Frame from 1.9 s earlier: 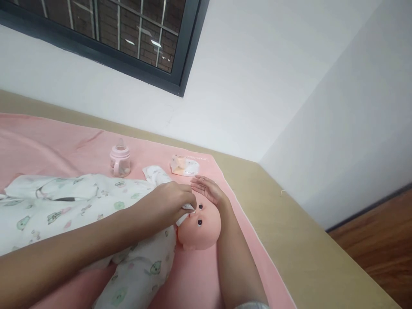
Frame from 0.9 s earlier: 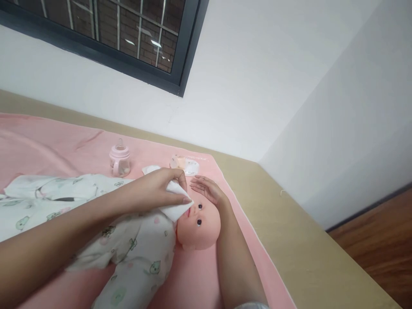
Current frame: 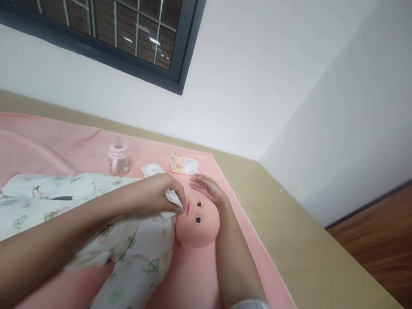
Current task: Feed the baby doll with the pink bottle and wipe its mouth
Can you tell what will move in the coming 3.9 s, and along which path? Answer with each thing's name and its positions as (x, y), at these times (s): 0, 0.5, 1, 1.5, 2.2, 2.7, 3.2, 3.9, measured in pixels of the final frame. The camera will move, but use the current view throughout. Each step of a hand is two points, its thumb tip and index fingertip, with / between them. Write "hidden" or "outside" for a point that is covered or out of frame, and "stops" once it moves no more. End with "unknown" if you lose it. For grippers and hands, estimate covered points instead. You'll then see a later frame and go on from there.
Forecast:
white folded wipe: (173, 203) (174, 203) (177, 203) (177, 197) (182, 200) (184, 205) (179, 186) (173, 168)
left hand: (181, 212)/(183, 213) (178, 209)/(182, 213) (177, 209)/(179, 216) (179, 202)/(180, 208) (181, 202)/(188, 210) (175, 205)/(187, 212) (176, 188)/(186, 194) (169, 159)/(163, 160)
right hand: (198, 177)/(195, 176) (198, 178)/(195, 176) (198, 178)/(195, 176) (198, 178)/(195, 176) (197, 177)/(195, 176) (198, 177)/(195, 176) (202, 175)/(196, 173) (189, 171)/(181, 173)

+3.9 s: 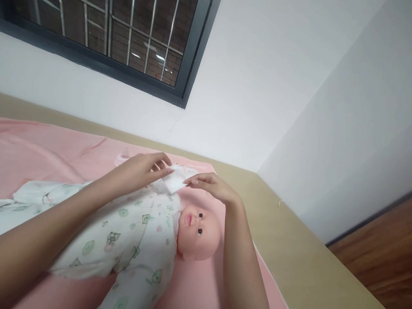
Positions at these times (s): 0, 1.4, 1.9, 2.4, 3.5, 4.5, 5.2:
white folded wipe: (176, 179) (186, 191) stops
pink baby bottle: (122, 159) (124, 166) (125, 166) (129, 153) (174, 173) (218, 187) (218, 185)
clear bottle cap: hidden (212, 192) (210, 191) (215, 191) (190, 164) (227, 179) (225, 177)
left hand: (175, 170)/(168, 171) (117, 168)/(125, 147) (127, 168)/(126, 162) (133, 154)/(132, 143) (178, 186)/(183, 161) (153, 183)/(156, 189) (142, 181)/(148, 183)
right hand: (193, 182)/(184, 184) (214, 191)/(213, 184) (210, 191)/(211, 185) (210, 188)/(217, 182) (168, 181)/(186, 146) (219, 182)/(236, 168) (222, 179)/(234, 174)

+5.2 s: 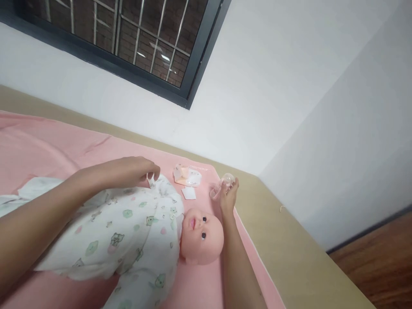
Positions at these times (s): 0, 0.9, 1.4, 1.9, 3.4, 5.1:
pink baby bottle: (220, 188) (220, 189) (220, 189) (220, 189) (215, 171) hidden
clear bottle cap: (228, 180) (228, 180) (228, 180) (228, 180) (226, 160) (212, 194)
left hand: (147, 181)/(152, 184) (118, 171)/(128, 172) unknown
right hand: (225, 182)/(237, 178) (242, 195)/(240, 196) (240, 194)/(238, 195) (238, 187)/(239, 185) (215, 167)/(226, 159) (211, 197)/(217, 190)

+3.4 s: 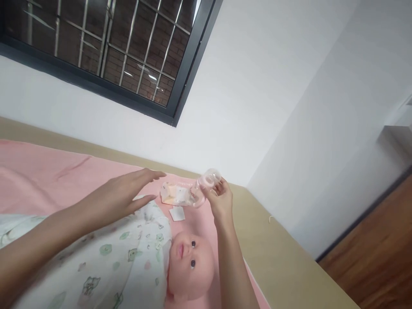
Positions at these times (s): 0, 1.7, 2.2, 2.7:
pink baby bottle: (202, 189) hidden (103, 190) (103, 190)
clear bottle cap: (212, 178) (202, 211) stops
right hand: (201, 186)/(212, 176) (201, 215)/(207, 207) (198, 213)/(210, 205) (204, 206)/(211, 204)

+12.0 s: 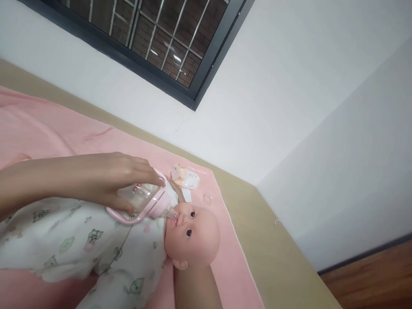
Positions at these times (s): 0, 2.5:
right hand: (171, 251)/(173, 252) (155, 225)/(165, 227)

